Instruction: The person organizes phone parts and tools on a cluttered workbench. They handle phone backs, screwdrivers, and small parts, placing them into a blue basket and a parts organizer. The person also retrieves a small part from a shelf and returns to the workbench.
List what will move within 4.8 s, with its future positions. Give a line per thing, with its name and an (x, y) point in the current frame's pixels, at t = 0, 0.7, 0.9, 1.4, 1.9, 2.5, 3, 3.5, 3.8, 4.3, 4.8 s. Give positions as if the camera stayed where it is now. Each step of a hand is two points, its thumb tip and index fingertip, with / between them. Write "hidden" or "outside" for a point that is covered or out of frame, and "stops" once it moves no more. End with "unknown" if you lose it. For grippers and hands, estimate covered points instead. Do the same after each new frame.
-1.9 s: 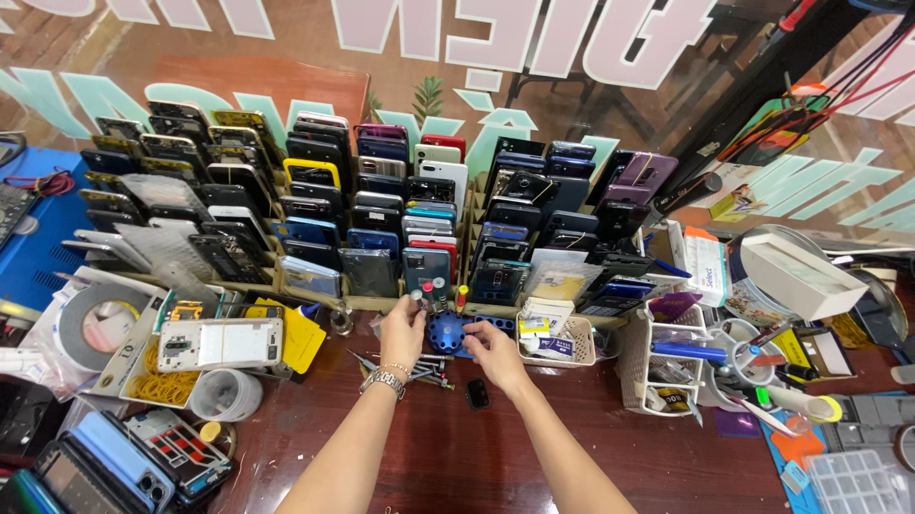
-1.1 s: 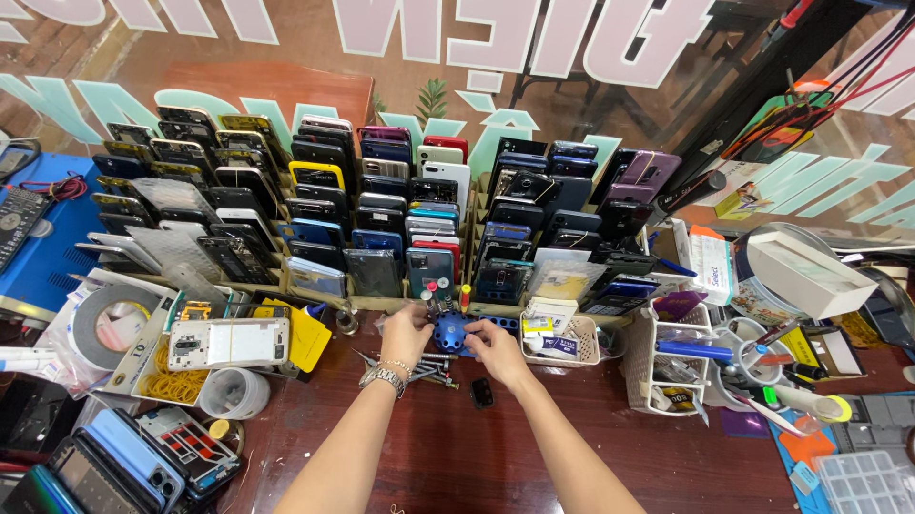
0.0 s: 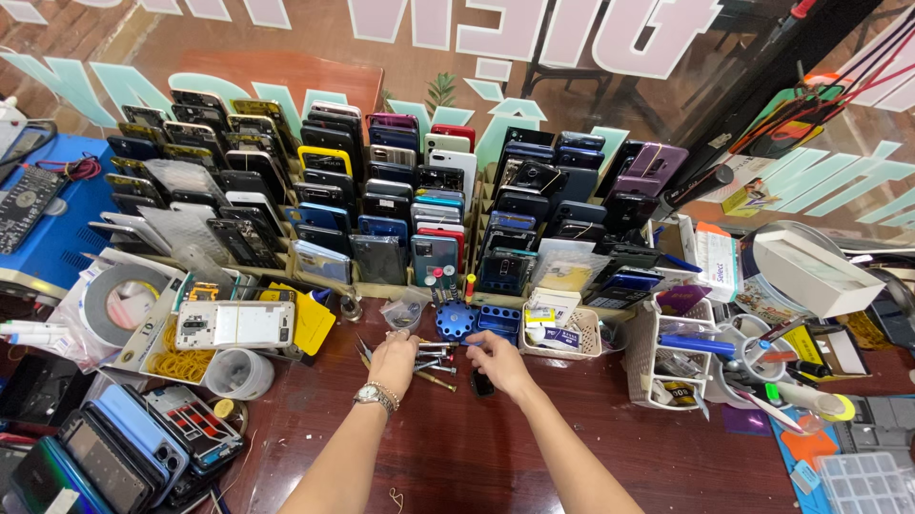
dark screwdriver with silver cap: (436, 344) (435, 345) (443, 342) (522, 286) (496, 296) (496, 288) stops
silver precision screwdriver: hidden hidden hidden hidden hidden (436, 369) (432, 373) (480, 323) (511, 305) (517, 289) (493, 294)
left hand: (408, 349)/(415, 342) (405, 354)/(414, 342) (419, 346)/(424, 339) (459, 320)/(460, 314) (465, 328)/(466, 322) (418, 338)/(419, 333) (407, 367)/(415, 363) (470, 339)/(467, 328) (469, 337)/(471, 333) (475, 320)/(479, 318) (473, 321)/(475, 317)
right hand: (472, 350)/(468, 342) (462, 362)/(459, 355) (464, 360)/(462, 354) (522, 288)/(518, 283) (493, 302)/(498, 297) (477, 334)/(482, 327) (458, 372)/(460, 364) (481, 328)/(478, 329) (530, 296)/(527, 296) (516, 290)/(522, 290) (509, 302)/(509, 291)

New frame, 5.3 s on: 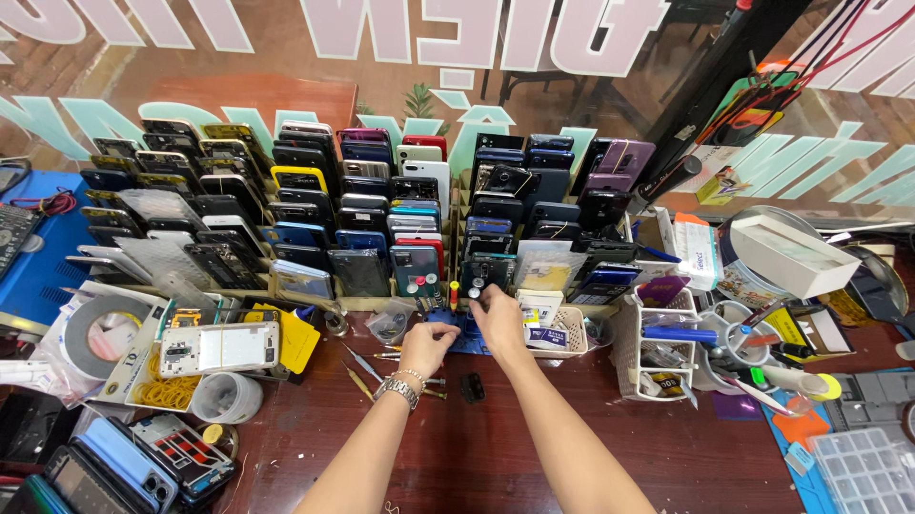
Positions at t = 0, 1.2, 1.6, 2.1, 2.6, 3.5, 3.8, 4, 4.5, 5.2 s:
silver precision screwdriver: (473, 298) (491, 294) stops
silver screwdriver with red cap: hidden (405, 365) (405, 365) (405, 365) (399, 375) (485, 311) (522, 296) (516, 299) (513, 297) (511, 292)
left hand: (453, 333)/(455, 329) (396, 348)/(395, 344) (380, 364)/(378, 356) (380, 369)/(386, 371) (375, 368)/(378, 369) (457, 312)/(467, 314) (483, 322)/(490, 322) (480, 324)/(489, 321) (493, 320)/(495, 312) (389, 358)/(392, 359)
right hand: (473, 302)/(483, 299) (437, 363)/(434, 355) (426, 356)/(421, 353) (428, 361)/(424, 354) (415, 375)/(417, 365) (503, 311)/(497, 305) (517, 297)/(527, 295) (511, 301)/(521, 299) (513, 307)/(528, 296) (424, 376)/(421, 373)

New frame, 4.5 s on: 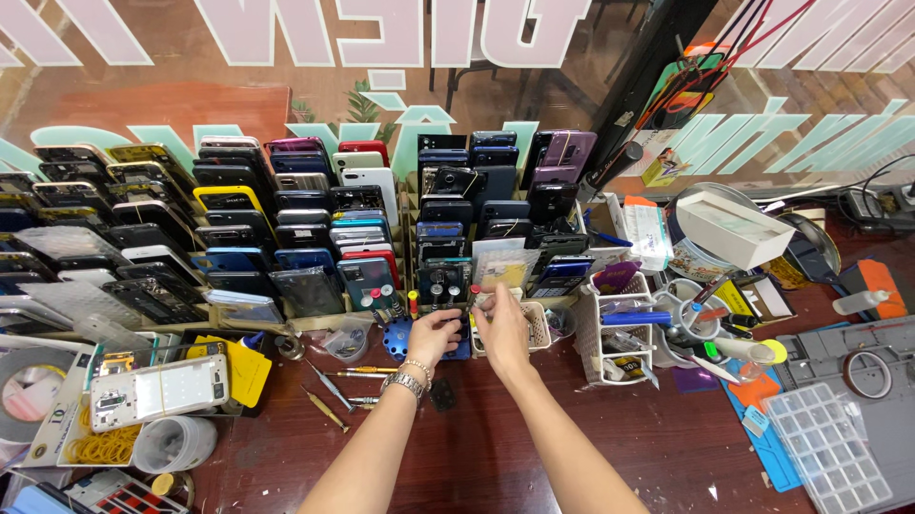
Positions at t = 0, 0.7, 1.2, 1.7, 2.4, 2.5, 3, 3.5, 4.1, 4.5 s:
dark grey precision screwdriver: (363, 400) (363, 400) (365, 403) (413, 332) (459, 299) (459, 299) (458, 299) (458, 299) hidden hidden
brass precision screwdriver: (366, 408) (366, 408) (366, 408) (366, 408) (366, 408) (366, 408) (366, 408) (362, 407) (403, 348) (420, 307)
left hand: (457, 321)/(459, 313) (354, 372)/(358, 372) (355, 389)/(356, 380) (417, 347)/(416, 338) (442, 312)/(445, 303) (442, 311)/(445, 303) (372, 345)/(375, 338) (333, 377)/(338, 372) (378, 341)/(390, 342) (384, 346)/(395, 346)
right hand: (474, 309)/(488, 296) (391, 388)/(387, 385) (394, 399)/(394, 388) (412, 335)/(413, 331) (456, 305)/(462, 300) (457, 302)/(462, 294) (428, 329)/(437, 318) (387, 409)/(387, 395) (403, 353)/(400, 344) (422, 311)/(424, 307)

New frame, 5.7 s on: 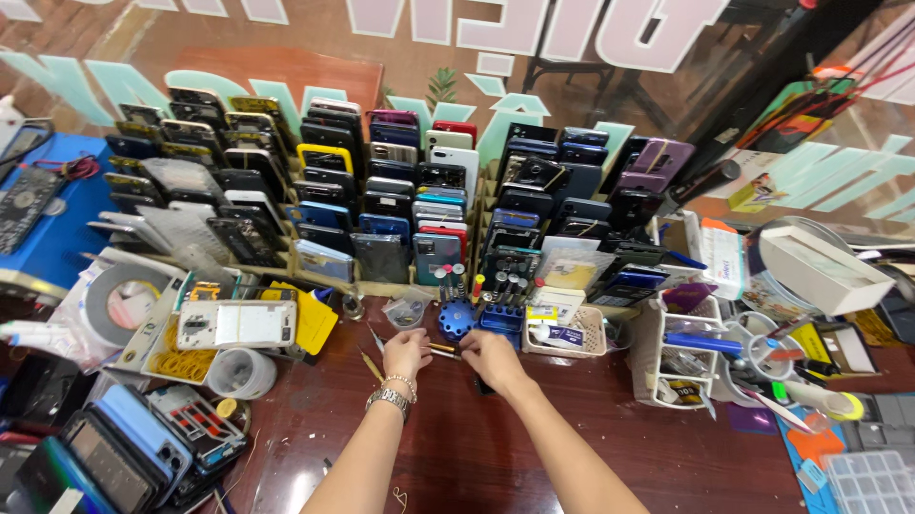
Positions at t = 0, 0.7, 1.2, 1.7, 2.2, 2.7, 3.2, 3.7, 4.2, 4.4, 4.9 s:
orange-handled craft tool: (442, 347) (417, 350) (465, 308) (438, 292) (439, 296) stops
thin silver pry tool: (443, 354) (443, 354) (443, 354) (443, 354) (443, 354) (409, 348) (448, 323) (447, 313) (442, 315) (436, 317) hidden
left hand: (420, 331)/(426, 332) (426, 367)/(422, 356) (441, 337)/(438, 332) (428, 311)/(435, 302) (412, 331)/(411, 325) (411, 355)/(415, 359) (441, 338)/(448, 339) (451, 315)/(449, 306) (443, 319)/(440, 313) (439, 323)/(437, 316) (353, 356)/(347, 355)
right hand: (464, 354)/(463, 344) (446, 362)/(448, 353) (460, 317)/(464, 314) (442, 295)/(445, 284) (435, 321)/(447, 310) (445, 364)/(441, 359) (466, 313)/(463, 309) (451, 298)/(454, 295) (440, 305)/(442, 298) (437, 314)/(438, 302) (398, 370)/(401, 358)

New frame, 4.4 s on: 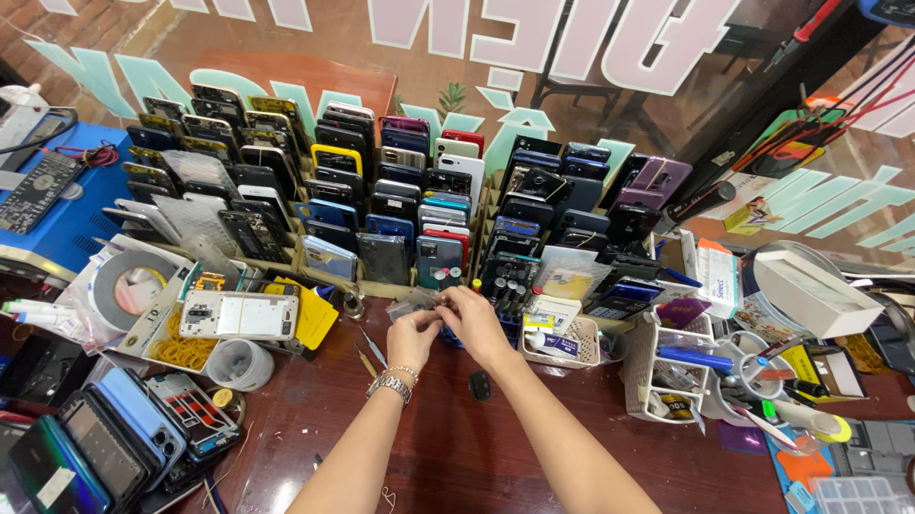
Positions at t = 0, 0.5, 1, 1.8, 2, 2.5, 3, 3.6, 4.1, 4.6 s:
blue-grey precision screwdriver: (376, 350) (376, 350) (402, 352) (475, 310) (466, 312) (450, 324) stops
gold precision screwdriver: (367, 366) (367, 366) (367, 366) (367, 366) (367, 366) (405, 362) (436, 359) (496, 314) (473, 325) (466, 325)
left hand: (440, 321)/(439, 315) (355, 350)/(348, 349) (387, 357)/(385, 335) (440, 335)/(443, 329) (435, 341)/(440, 335) (387, 360)/(357, 346) (432, 358)/(433, 351) (453, 346)/(453, 343) (453, 348)/(450, 342) (473, 371)/(470, 365)
right hand: (439, 310)/(440, 300) (398, 365)/(401, 354) (413, 361)/(416, 355) (469, 320)/(470, 312) (461, 321)/(462, 310) (451, 334)/(453, 324) (458, 347)/(457, 348) (490, 318)/(494, 316) (473, 332)/(475, 325) (484, 398)/(492, 364)

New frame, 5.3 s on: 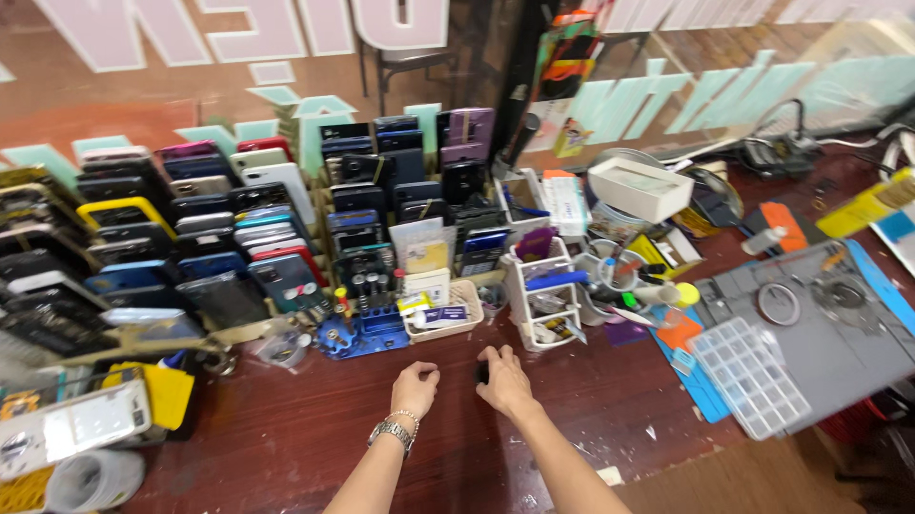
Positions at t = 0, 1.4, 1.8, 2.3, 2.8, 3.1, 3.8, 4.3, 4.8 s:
small light-blue plastic case: (683, 361) (683, 361) (680, 354) (643, 346) (557, 363) (469, 360) hidden hidden hidden
left hand: (437, 372)/(435, 369) (629, 365)/(623, 362) (661, 360)/(654, 356) (643, 355)/(637, 351) (551, 361)/(547, 360) (450, 368)/(444, 362) (373, 355)/(381, 351) (382, 348)/(391, 346) (448, 346)/(454, 343)
right hand: (481, 388)/(482, 357) (655, 364)/(658, 355) (686, 365)/(693, 348) (656, 349)/(660, 344) (569, 362)/(567, 358) (480, 357)/(477, 353) (384, 322)/(380, 321) (382, 328)/(379, 315) (465, 335)/(466, 327)

